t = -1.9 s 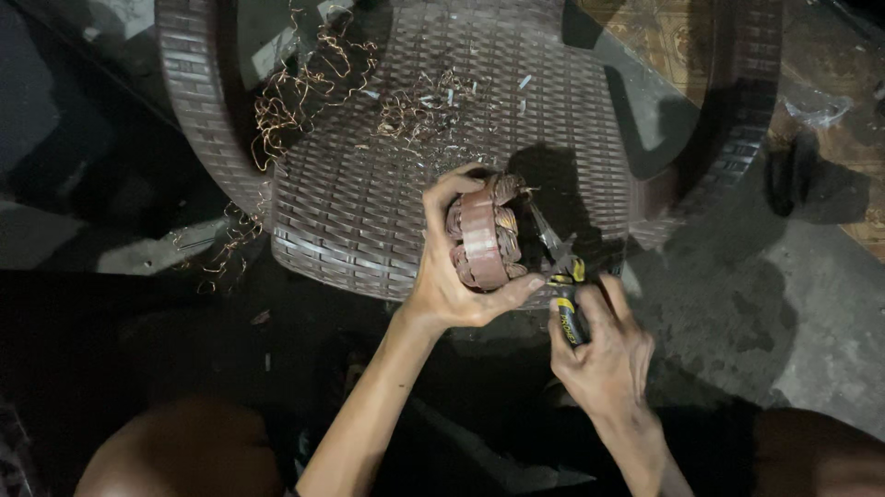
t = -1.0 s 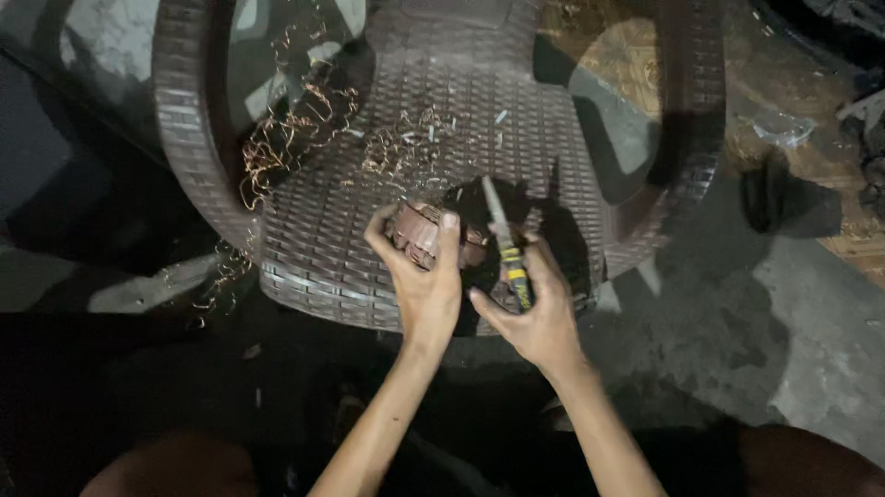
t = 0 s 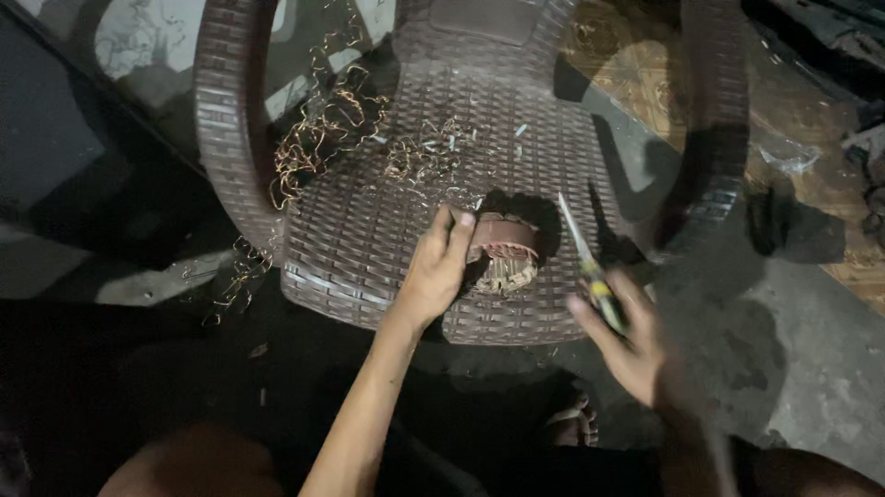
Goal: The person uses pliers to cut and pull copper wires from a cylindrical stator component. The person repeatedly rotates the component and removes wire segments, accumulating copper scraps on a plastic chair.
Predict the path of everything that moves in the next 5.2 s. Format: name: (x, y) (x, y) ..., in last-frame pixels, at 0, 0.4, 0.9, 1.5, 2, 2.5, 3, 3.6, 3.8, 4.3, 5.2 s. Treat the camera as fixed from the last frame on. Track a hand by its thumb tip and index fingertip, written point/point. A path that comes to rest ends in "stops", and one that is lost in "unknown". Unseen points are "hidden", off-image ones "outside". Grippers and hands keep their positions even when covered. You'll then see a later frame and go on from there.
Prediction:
yellow and black long-nose pliers: (590, 271) (527, 309) (511, 298) (507, 298) (507, 295) (519, 293) (518, 301) (512, 296) (510, 305) (515, 312) (508, 317)
left hand: (465, 218)/(468, 234) (473, 219)/(466, 229) (481, 227)/(467, 236) (478, 229)/(464, 239) (472, 222)/(462, 239) (470, 218)/(464, 234) (476, 220)/(469, 238) (471, 215)/(474, 239) (461, 216)/(480, 240) (463, 220)/(482, 240) (458, 214)/(478, 240)
right hand: (568, 301)/(575, 292) (535, 344)/(555, 310) (508, 327)/(529, 283) (505, 324)/(527, 283) (506, 318)/(518, 305) (519, 309)/(520, 316) (520, 327)/(538, 289) (497, 312)/(515, 291) (512, 331)/(507, 334) (513, 344)/(516, 334) (520, 336)/(514, 343)

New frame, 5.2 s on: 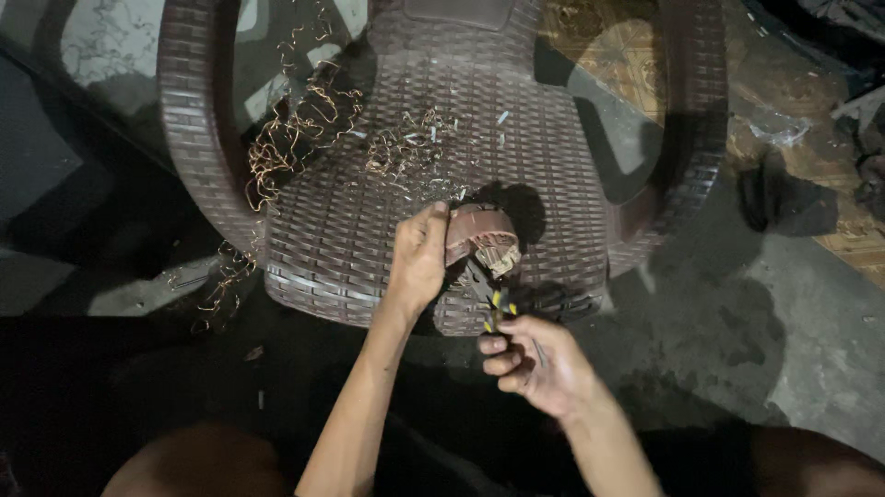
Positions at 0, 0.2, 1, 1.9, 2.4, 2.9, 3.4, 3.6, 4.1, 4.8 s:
yellow and black long-nose pliers: (495, 304) (498, 315) (495, 308) (515, 326) (506, 308) (524, 309) (520, 306) (515, 309) (540, 351) (536, 235)
left hand: (440, 204)/(463, 230) (446, 209)/(457, 230) (453, 210)/(454, 240) (453, 206)/(453, 245) (450, 203)/(466, 217) (447, 203)/(454, 231) (454, 202)/(463, 225) (451, 204)/(459, 225) (457, 197)/(460, 227) (469, 195)/(453, 218)
right hand: (508, 322)/(502, 329) (521, 337)/(508, 344) (484, 336)/(495, 308) (513, 365)/(535, 311) (507, 349)/(499, 323) (527, 345)/(519, 325) (522, 360)/(538, 306) (520, 339)/(518, 313) (555, 388)/(556, 343) (500, 265)/(520, 226)

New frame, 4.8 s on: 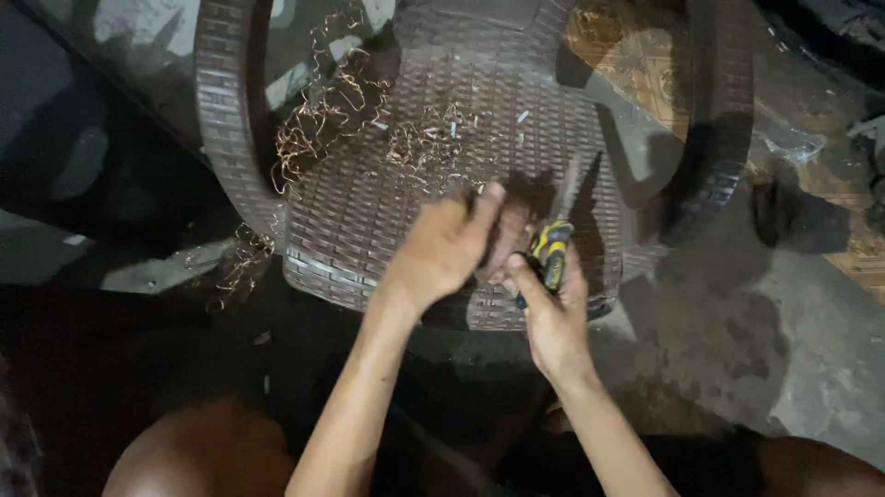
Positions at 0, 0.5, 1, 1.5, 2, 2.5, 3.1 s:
brown cylindrical motor stator: (502, 242) (464, 238) (480, 243) (496, 243) (499, 242) (492, 237) (497, 244)
yellow and black long-nose pliers: (553, 235) (519, 320) (506, 305) (511, 313) (505, 289) (498, 292) (501, 299)
left hand: (490, 191)/(470, 214) (467, 165)/(456, 216) (490, 169)/(462, 222) (516, 179)/(480, 223) (521, 184)/(491, 229) (501, 179)/(472, 218) (516, 187)/(492, 217)
right hand: (516, 263)/(536, 225) (546, 362)/(512, 335) (535, 337)/(489, 323) (539, 344)/(498, 334) (524, 317)/(493, 309) (497, 330)/(490, 315) (503, 354)/(510, 310)

